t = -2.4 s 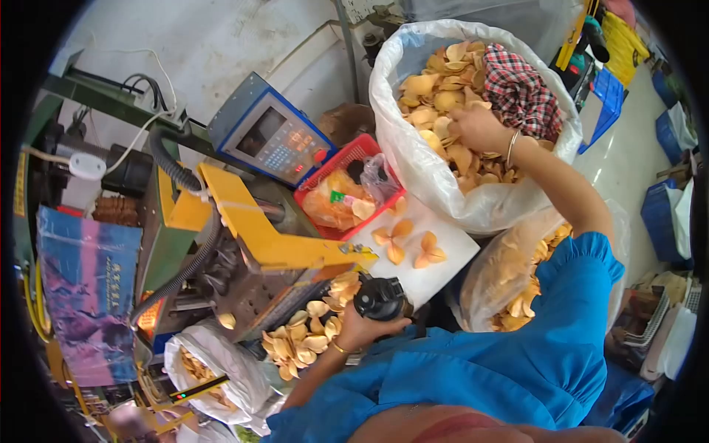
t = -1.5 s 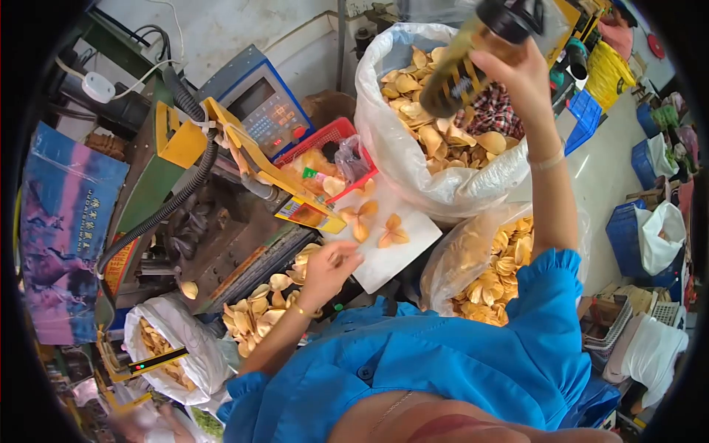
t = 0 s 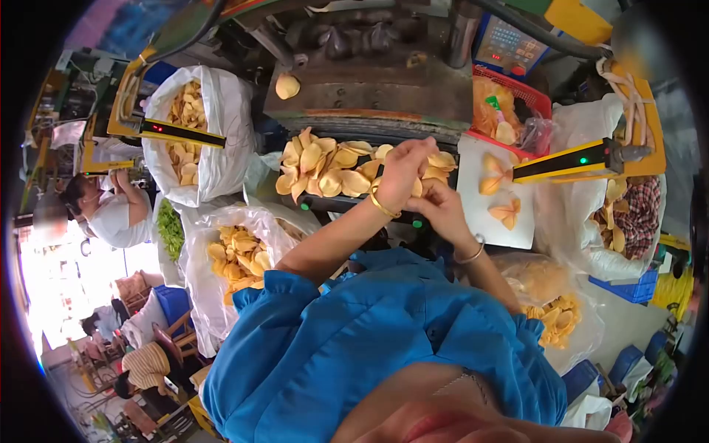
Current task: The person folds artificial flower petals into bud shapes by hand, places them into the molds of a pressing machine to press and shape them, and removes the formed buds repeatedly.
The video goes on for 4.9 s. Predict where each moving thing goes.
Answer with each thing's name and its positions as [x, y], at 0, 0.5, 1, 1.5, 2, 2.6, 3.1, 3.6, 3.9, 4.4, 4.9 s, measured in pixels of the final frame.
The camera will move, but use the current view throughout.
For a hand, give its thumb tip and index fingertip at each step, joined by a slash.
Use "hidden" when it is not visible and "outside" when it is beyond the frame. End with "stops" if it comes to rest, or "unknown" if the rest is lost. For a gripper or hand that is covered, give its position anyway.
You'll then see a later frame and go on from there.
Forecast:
pale yellow fabric petal: hidden [366, 164] [386, 136] [378, 117] [378, 133] [377, 122] [378, 12] hidden hidden hidden hidden
left hand: [420, 142]/[429, 146] [369, 177]/[372, 172] [354, 118]/[357, 117] [358, 115]/[362, 110] [369, 129]/[374, 126] [373, 114]/[375, 116] [366, 90]/[365, 94] [367, 25]/[364, 19] [378, 24]/[374, 19] stops
right hand: [412, 202]/[414, 194] [380, 166]/[379, 160] [395, 126]/[390, 119] [401, 124]/[398, 116] [388, 129]/[386, 125] [398, 120]/[397, 116] [407, 8]/[406, 3] [386, 17]/[383, 7] [393, 25]/[386, 19] stops

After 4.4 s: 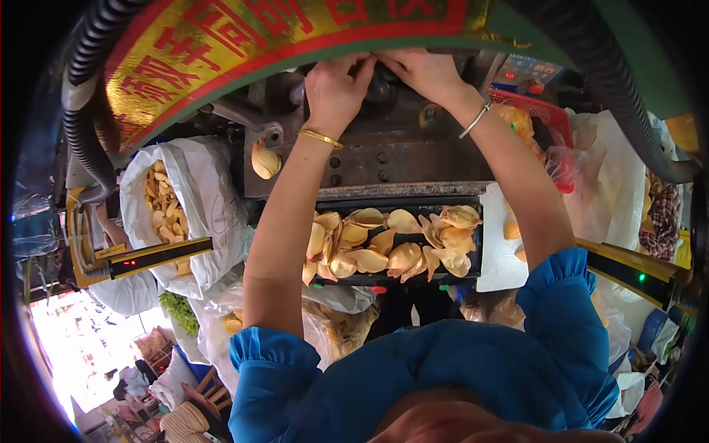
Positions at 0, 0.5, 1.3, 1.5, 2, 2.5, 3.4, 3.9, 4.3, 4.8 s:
yellow fabric petal: hidden hidden hidden hidden hidden hidden hidden hidden [334, 209] [387, 211]
left hand: [367, 63]/[365, 58] [365, 64]/[367, 57] [358, 62]/[365, 54] [364, 65]/[370, 54] [361, 66]/[358, 59] [365, 65]/[364, 59] [352, 73]/[358, 62] [350, 145]/[354, 133] [308, 163]/[309, 147] [373, 201]/[381, 190]
right hand: [386, 57]/[377, 47] [386, 60]/[376, 51] [387, 60]/[381, 53] [390, 59]/[384, 50] [391, 57]/[392, 48] [388, 58]/[392, 49] [396, 59]/[372, 53] [394, 58]/[370, 51] [404, 89]/[392, 68] [392, 200]/[391, 195]

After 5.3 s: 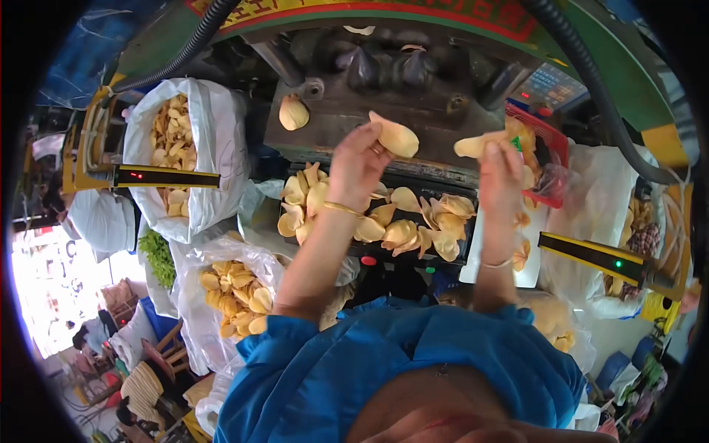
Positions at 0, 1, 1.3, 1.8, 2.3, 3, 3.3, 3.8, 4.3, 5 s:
stack of cupped yellow petals: [294, 112] [294, 112] [294, 112] [294, 112] [294, 112] [294, 112] [294, 112] [293, 114] [291, 131] [357, 160]
yellow fabric petal: [395, 136] [396, 59] [398, 65] [403, 78] [409, 69] [411, 72] [416, 71] [413, 66] [402, 73] [402, 73]
yellow fabric petal: [479, 145] [444, 68] [433, 60] [435, 66] [433, 61] stops
left hand: [381, 118]/[389, 118] [418, 48]/[411, 48] [401, 51]/[398, 55] [420, 57]/[422, 59] [418, 49]/[416, 56] [411, 55]/[409, 60] [401, 64]/[394, 60] [278, 113]/[272, 115] [277, 130]/[280, 126] [345, 149]/[352, 141]
right hand: [485, 144]/[480, 132] [427, 53]/[428, 59] [441, 52]/[444, 47] [427, 49]/[426, 55] [424, 44]/[426, 51] [423, 38]/[424, 37] [418, 44]/[418, 37] [401, 75]/[396, 41] [311, 115]/[309, 110] [356, 141]/[352, 134]

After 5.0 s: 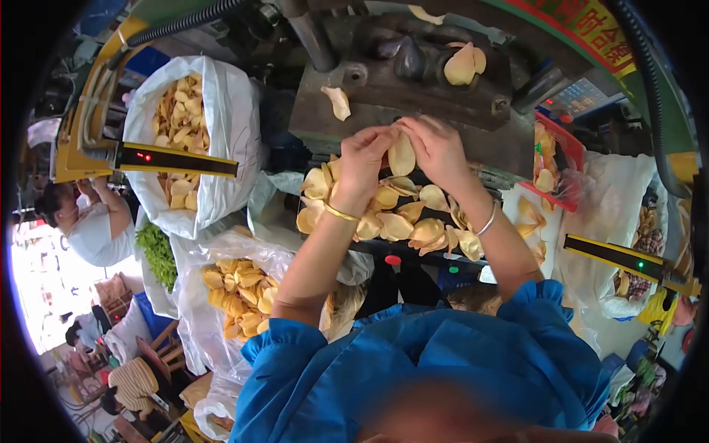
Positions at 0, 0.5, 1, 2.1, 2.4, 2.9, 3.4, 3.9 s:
stack of cupped yellow petals: [401, 154] [384, 127] [386, 65] [388, 51] [385, 52] [369, 56] [413, 158] [422, 148]
left hand: [392, 141]/[397, 133] [384, 94]/[384, 90] [394, 45]/[397, 42] [405, 31]/[405, 36] [403, 30]/[403, 39] [386, 60]/[381, 58] [409, 158]/[409, 148] [409, 134]/[413, 128]
right hand: [407, 133]/[403, 126] [449, 2]/outside [431, 31]/[424, 23] [426, 34]/[414, 23] [418, 55]/[416, 53] [433, 58]/[430, 53] [425, 146]/[422, 144] [444, 139]/[442, 133]

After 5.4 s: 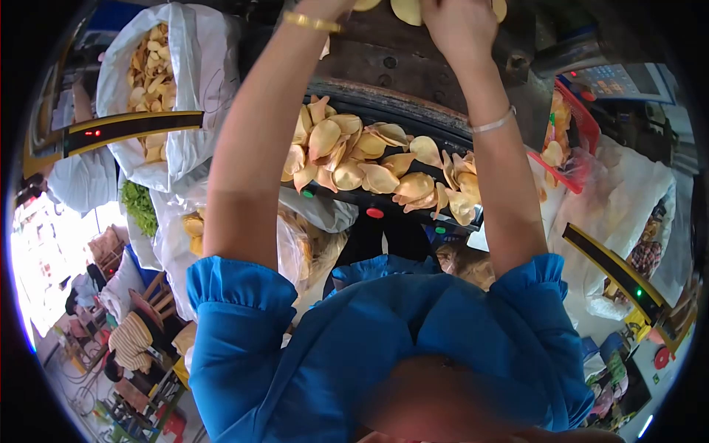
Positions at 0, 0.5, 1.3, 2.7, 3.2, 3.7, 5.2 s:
stack of cupped yellow petals: hidden [375, 88] [409, 118] [334, 60] hidden hidden hidden
curled pale petal: [317, 38] [317, 38] [317, 38] [391, 44] hidden hidden hidden
yellow fabric petal: hidden [409, 17] [415, 2] stops

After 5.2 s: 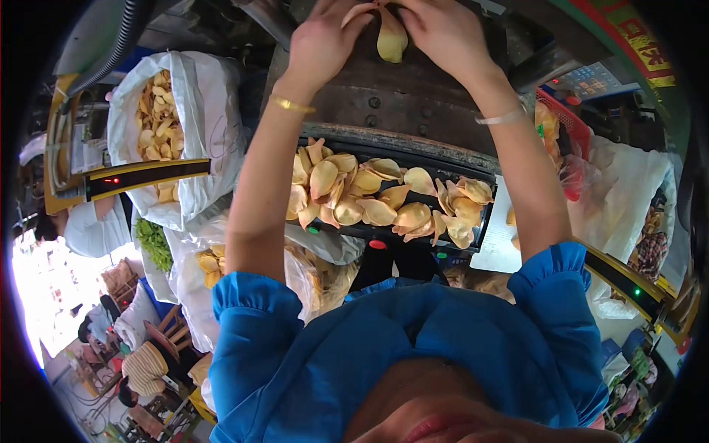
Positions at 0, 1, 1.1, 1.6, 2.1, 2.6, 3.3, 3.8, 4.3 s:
three-lobed orange petal piece: hidden hidden hidden hidden hidden [491, 250] [487, 251] [500, 278] [545, 244]
left hand: [353, 16]/[351, 5] [436, 7]/[435, 12] [441, 9]/[439, 13] [443, 16]/[444, 23] [434, 32]/[429, 28] [316, 233]/[310, 235] [320, 232]/[310, 226] [311, 236]/[302, 232] [479, 269]/[480, 262]
right hand: [408, 23]/[407, 17] [460, 34]/[466, 34] [453, 35]/[457, 32] [455, 41]/[464, 43] outside [449, 265]/[452, 261] [443, 256]/[452, 255] [486, 289]/[490, 283] [547, 257]/[553, 251]

